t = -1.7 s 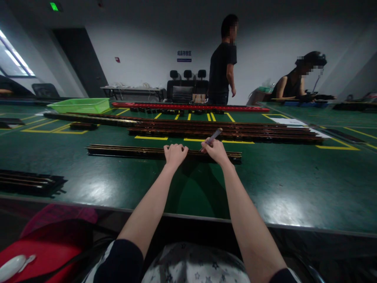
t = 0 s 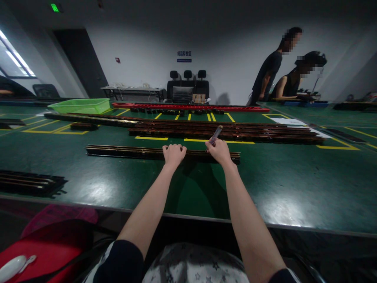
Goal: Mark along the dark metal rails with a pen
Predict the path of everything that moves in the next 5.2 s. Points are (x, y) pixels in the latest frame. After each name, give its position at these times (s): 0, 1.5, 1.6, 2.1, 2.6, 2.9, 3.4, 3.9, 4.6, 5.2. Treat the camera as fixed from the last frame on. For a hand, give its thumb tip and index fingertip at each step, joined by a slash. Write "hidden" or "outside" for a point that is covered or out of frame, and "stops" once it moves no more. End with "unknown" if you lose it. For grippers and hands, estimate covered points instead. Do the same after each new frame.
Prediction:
dark metal rail with brass strips: (162, 153) (159, 153) (160, 153) (159, 153) (159, 153) (159, 153) (154, 153) stops

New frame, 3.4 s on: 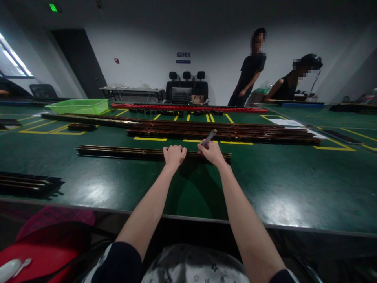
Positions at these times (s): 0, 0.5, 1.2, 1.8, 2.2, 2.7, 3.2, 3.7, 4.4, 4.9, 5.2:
dark metal rail with brass strips: (153, 154) (152, 154) (152, 154) (152, 154) (152, 153) (152, 154) (152, 153) (151, 154) (148, 154) stops
right hand: (198, 145)/(198, 148) (200, 145)/(199, 147) (202, 144)/(202, 148) (202, 144)/(202, 148) (203, 144)/(203, 147) (206, 143)/(206, 147) (204, 143)/(204, 147) stops

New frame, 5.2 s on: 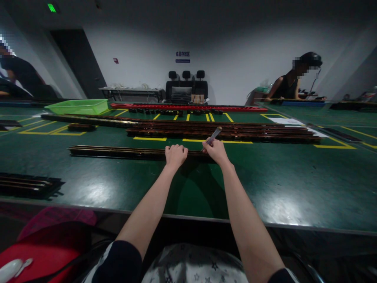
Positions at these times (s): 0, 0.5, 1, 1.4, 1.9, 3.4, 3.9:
left hand: (186, 147)/(183, 154) (182, 147)/(181, 155) (183, 147)/(181, 155) (182, 147)/(181, 155) (183, 147)/(181, 155) (192, 150)/(191, 154) (191, 149)/(190, 155)

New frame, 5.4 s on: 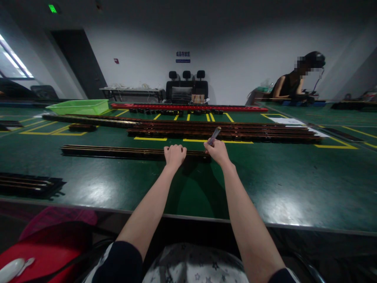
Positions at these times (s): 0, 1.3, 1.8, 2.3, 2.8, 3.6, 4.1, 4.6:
dark metal rail with brass strips: (137, 153) (137, 153) (136, 153) (136, 153) (136, 153) (133, 152) (134, 153) (151, 151)
grey pen-like tool: (213, 138) (215, 136) (215, 136) (219, 138) (224, 137) (206, 147) (196, 157) (207, 155)
left hand: (184, 147)/(183, 154) (184, 148)/(184, 155) (184, 147)/(183, 154) (184, 147)/(184, 155) (184, 147)/(183, 154) (180, 147)/(179, 152) (180, 146)/(180, 152) (188, 151)/(189, 146)
right hand: (205, 143)/(204, 147) (207, 142)/(207, 146) (207, 142)/(207, 146) (209, 142)/(209, 146) (214, 141)/(214, 145) (201, 146)/(199, 147) (191, 156)/(194, 153) (210, 155)/(208, 149)

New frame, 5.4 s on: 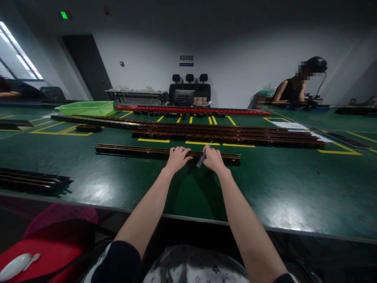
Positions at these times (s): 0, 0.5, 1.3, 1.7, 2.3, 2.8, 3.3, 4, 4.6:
dark metal rail with brass strips: (165, 153) (182, 155) (189, 156) (196, 156) (208, 157) (221, 159) (228, 159) (233, 159) (235, 158)
left hand: (191, 156)/(191, 151) (185, 155)/(185, 149) (191, 156)/(190, 151) (187, 155)/(185, 148) (186, 155)/(183, 150) (190, 155)/(189, 149) (186, 154)/(184, 149) (191, 155)/(188, 150) (192, 154)/(190, 150)
right hand: (204, 159)/(202, 154) (212, 158)/(209, 153) (200, 157)/(202, 153) (205, 157)/(206, 150) (203, 159)/(201, 154) (208, 157)/(208, 152) (208, 157)/(206, 152) (201, 157)/(206, 155) (203, 158)/(208, 154)

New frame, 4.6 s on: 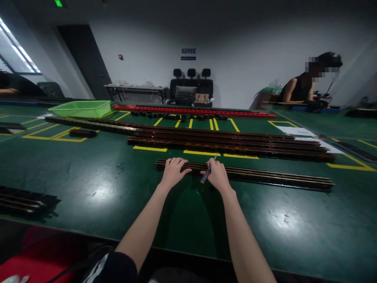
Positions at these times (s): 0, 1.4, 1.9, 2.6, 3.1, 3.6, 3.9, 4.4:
dark metal rail with brass strips: (237, 174) (229, 169) (216, 168) stops
grey pen-like tool: (207, 173) (218, 170) (187, 148) (183, 145) (183, 147) (184, 146) stops
left hand: (190, 167)/(188, 161) (161, 154)/(161, 160) (162, 154)/(163, 162) stops
right hand: (202, 171)/(207, 168) (213, 162)/(212, 155) (177, 148)/(178, 150) (174, 145)/(174, 150) (174, 147)/(173, 152) (175, 146)/(174, 151) stops

